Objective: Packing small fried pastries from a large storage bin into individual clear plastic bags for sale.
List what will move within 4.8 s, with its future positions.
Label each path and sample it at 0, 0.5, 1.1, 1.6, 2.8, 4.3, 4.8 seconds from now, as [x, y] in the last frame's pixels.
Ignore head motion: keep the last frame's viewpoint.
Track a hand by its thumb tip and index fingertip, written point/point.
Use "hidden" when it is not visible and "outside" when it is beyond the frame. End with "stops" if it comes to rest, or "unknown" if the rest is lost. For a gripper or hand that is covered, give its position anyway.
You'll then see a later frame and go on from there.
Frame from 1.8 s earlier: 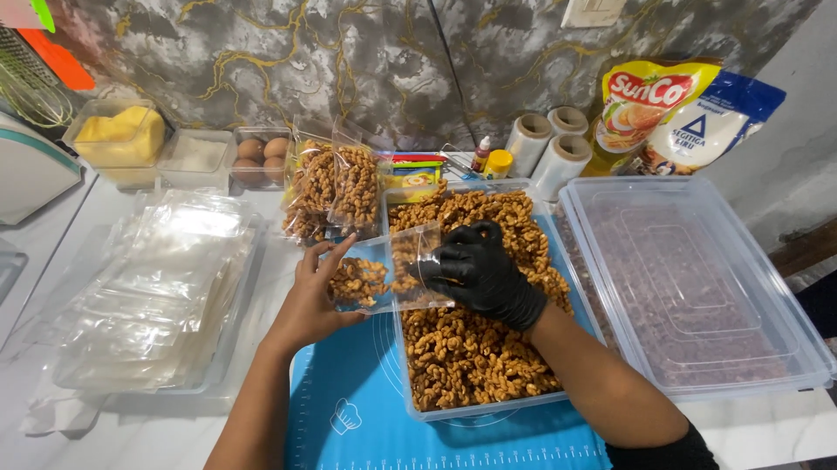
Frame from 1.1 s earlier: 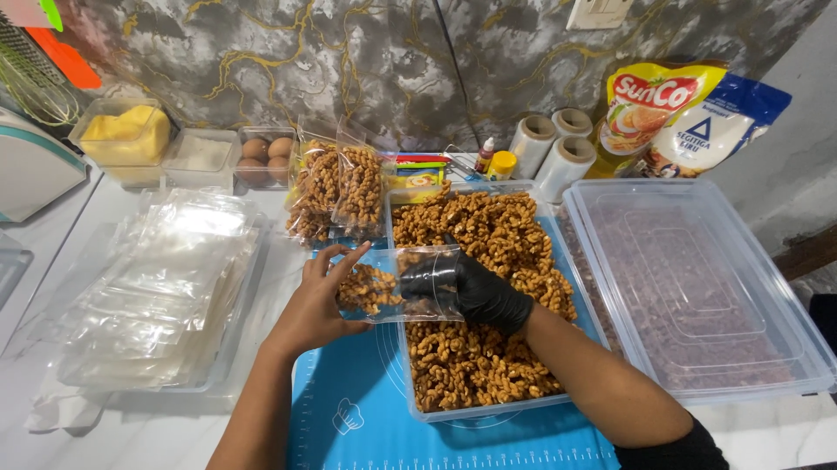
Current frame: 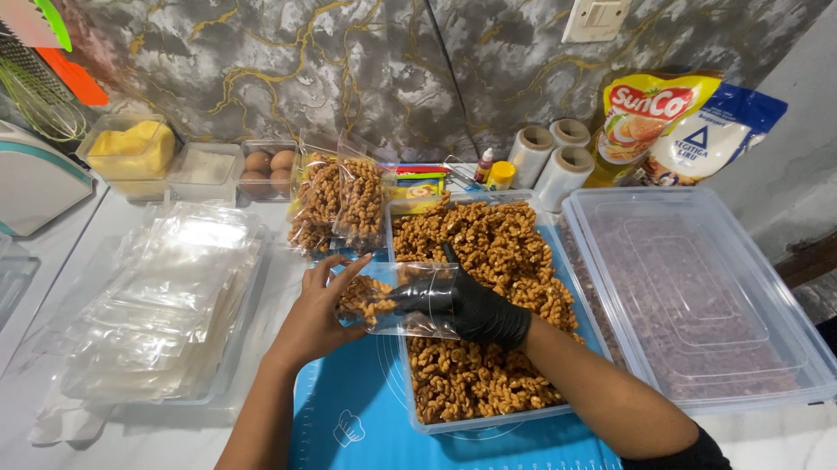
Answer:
clear plastic bag with pastries: [395, 299] [396, 301] [392, 297] [391, 300] [392, 302] [341, 255] [353, 257]
left hand: [364, 332]/[368, 258] [364, 334]/[370, 258] [364, 332]/[364, 256] [363, 345]/[363, 259] [367, 341]/[368, 258] [343, 296]/[305, 231] [345, 301]/[314, 233]
right hand: [412, 310]/[398, 308] [413, 319]/[388, 305] [424, 304]/[397, 304] [426, 316]/[400, 315] [424, 331]/[384, 309] [430, 282]/[409, 269] [423, 292]/[412, 275]

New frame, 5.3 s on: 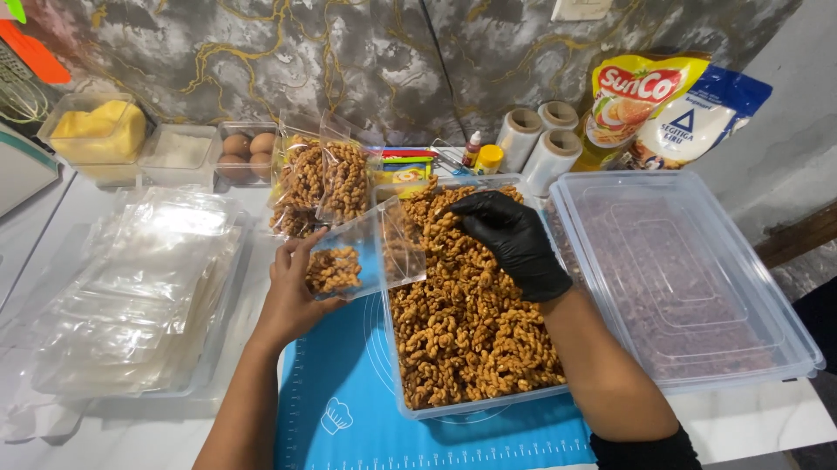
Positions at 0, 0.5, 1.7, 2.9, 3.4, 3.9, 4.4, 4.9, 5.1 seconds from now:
clear plastic bag with pastries: [365, 256] [375, 282] [378, 303] [348, 249] [356, 253] [366, 262] [376, 275] [383, 292] [382, 293]
twisted fried pastry: [447, 222] [414, 259] [366, 303] hidden hidden hidden hidden hidden hidden
twisted fried pastry: hidden hidden hidden [408, 296] [435, 241] [414, 251] [408, 261] [383, 282] [380, 287]
left hand: [347, 295]/[321, 228] [357, 333]/[355, 255] [354, 357]/[361, 269] [338, 294]/[304, 219] [341, 298]/[312, 224] [345, 304]/[328, 230] [354, 318]/[344, 241] [357, 340]/[360, 259] [363, 345]/[360, 268]
right hand: [460, 219]/[451, 202] [423, 268]/[414, 231] [413, 303]/[377, 294] [418, 301]/[404, 293] [445, 242]/[432, 226] [432, 253]/[419, 245] [425, 267]/[411, 258] [409, 289]/[386, 269] [415, 283]/[401, 281]

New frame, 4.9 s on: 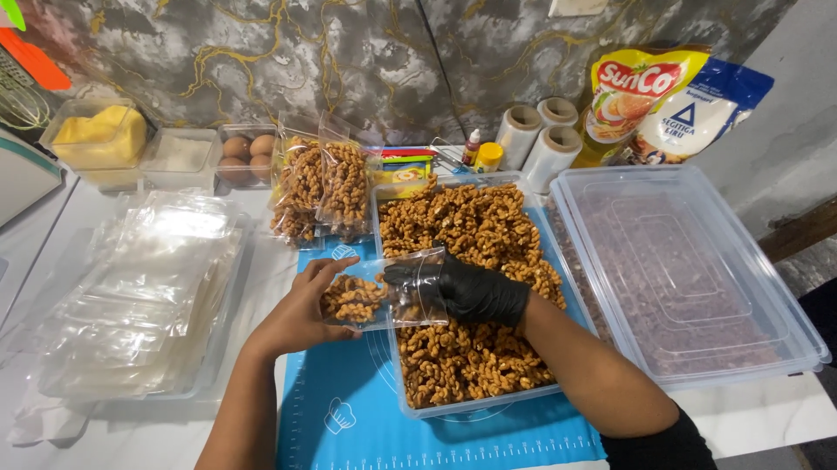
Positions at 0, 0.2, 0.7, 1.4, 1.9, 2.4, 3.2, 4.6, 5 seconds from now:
clear plastic bag with pastries: [383, 292] [382, 294] [386, 299] [303, 234] [342, 237] [347, 236] [367, 259] [388, 293] [386, 300]
twisted fried pastry: hidden hidden hidden hidden hidden hidden [518, 301] [409, 271] [400, 288]
left hand: [358, 340]/[359, 260] [363, 346]/[359, 268] [364, 356]/[363, 267] [317, 294]/[322, 249] [351, 297]/[323, 233] [354, 299]/[327, 230] [354, 308]/[333, 234] [361, 341]/[362, 251] [357, 343]/[363, 256]
right hand: [409, 289]/[385, 269] [414, 283]/[400, 281] [415, 300]/[390, 288] [431, 270]/[409, 269] [464, 267]/[444, 240] [540, 319]/[526, 279] [518, 311]/[511, 285] [437, 298]/[445, 290] [452, 304]/[425, 296]

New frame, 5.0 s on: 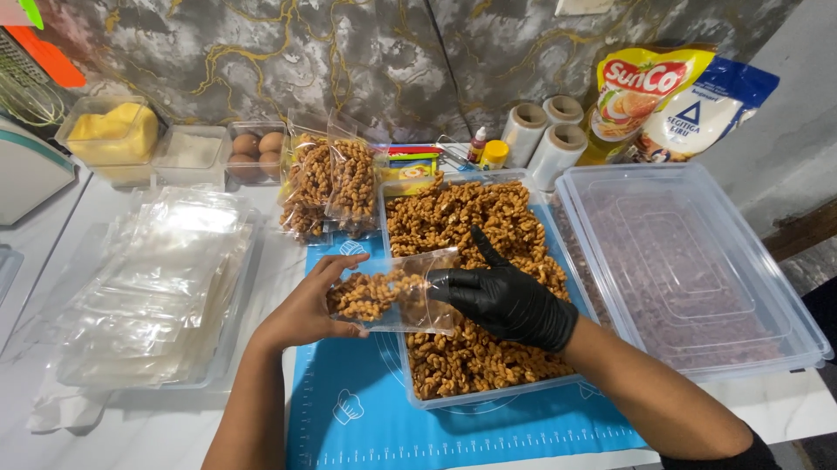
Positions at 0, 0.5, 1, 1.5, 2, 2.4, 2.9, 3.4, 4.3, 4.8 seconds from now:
clear plastic bag with pastries: [392, 294] [398, 305] [399, 297] [403, 298] [403, 295] [379, 264] [386, 263] [386, 263] [401, 276] [407, 282]
twisted fried pastry: [407, 282] [385, 294] [387, 284] hidden hidden hidden hidden hidden hidden hidden
twisted fried pastry: hidden hidden hidden hidden hidden hidden [523, 325] [530, 277] [417, 283] [409, 291]
left hand: [364, 335]/[370, 250] [370, 351]/[381, 265] [374, 347]/[376, 261] [375, 342]/[378, 257] [379, 347]/[381, 257] [359, 316]/[343, 237] [365, 317]/[347, 236] [366, 315]/[347, 235] [373, 320]/[361, 237] [378, 323]/[372, 240]
right hand: [457, 298]/[431, 290] [419, 313]/[395, 267] [430, 298]/[410, 293] [439, 304]/[419, 293] [438, 306]/[408, 291] [495, 261]/[472, 247] [527, 337]/[514, 314] [536, 277]/[519, 260] [434, 280]/[437, 265] [427, 297]/[425, 281]

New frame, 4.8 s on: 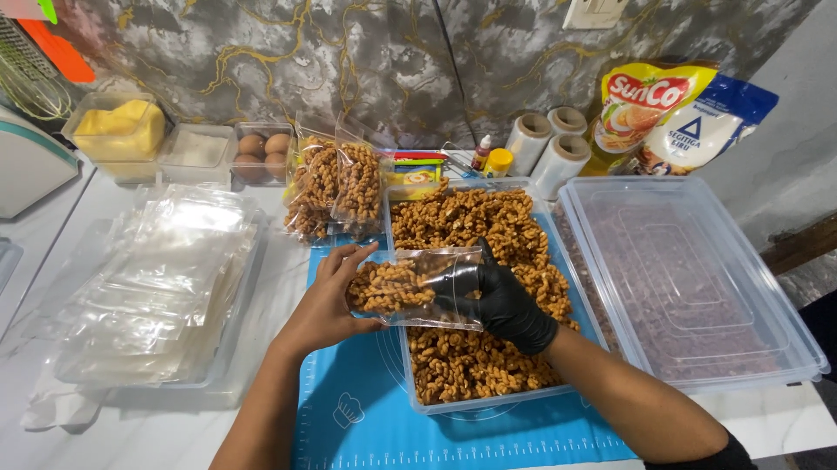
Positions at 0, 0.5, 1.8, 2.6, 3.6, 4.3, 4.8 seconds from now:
clear plastic bag with pastries: [412, 287] [411, 291] [395, 254] [366, 249] [395, 278] [389, 267] [374, 258]
twisted fried pastry: hidden hidden hidden [495, 286] [432, 256] hidden hidden
left hand: [382, 327]/[379, 244] [382, 335]/[380, 249] [386, 290]/[359, 224] [369, 288]/[339, 225] [389, 321]/[377, 239] [372, 301]/[361, 230] [361, 293]/[344, 226]
right hand: [432, 303]/[430, 286] [436, 301]/[427, 293] [418, 224]/[415, 236] [502, 294]/[482, 269] [449, 254]/[435, 240] [445, 223]/[434, 213] [521, 301]/[511, 285]

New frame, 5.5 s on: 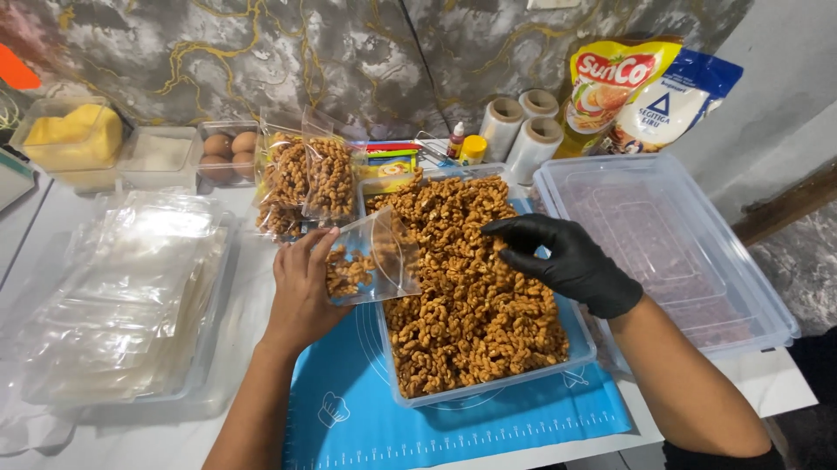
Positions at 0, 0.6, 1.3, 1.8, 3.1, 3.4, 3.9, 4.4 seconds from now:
clear plastic bag with pastries: [369, 261] [379, 274] [380, 285] [383, 286] [378, 289] [380, 285] [376, 275] [356, 252]
twisted fried pastry: [496, 244] [394, 259] [377, 279] hidden hidden hidden hidden hidden
left hand: [356, 297]/[337, 228] [365, 320]/[354, 236] [363, 325]/[369, 246] [360, 327]/[364, 244] [351, 343]/[346, 267] [352, 341]/[346, 264] [345, 326]/[339, 254] [332, 304]/[310, 238]
right hand: [494, 252]/[482, 219] [401, 258]/[400, 248] [390, 275]/[409, 274] [401, 289]/[412, 292] [395, 291]/[393, 286] [393, 284]/[383, 266] [426, 269]/[407, 252] [442, 357]/[426, 351]

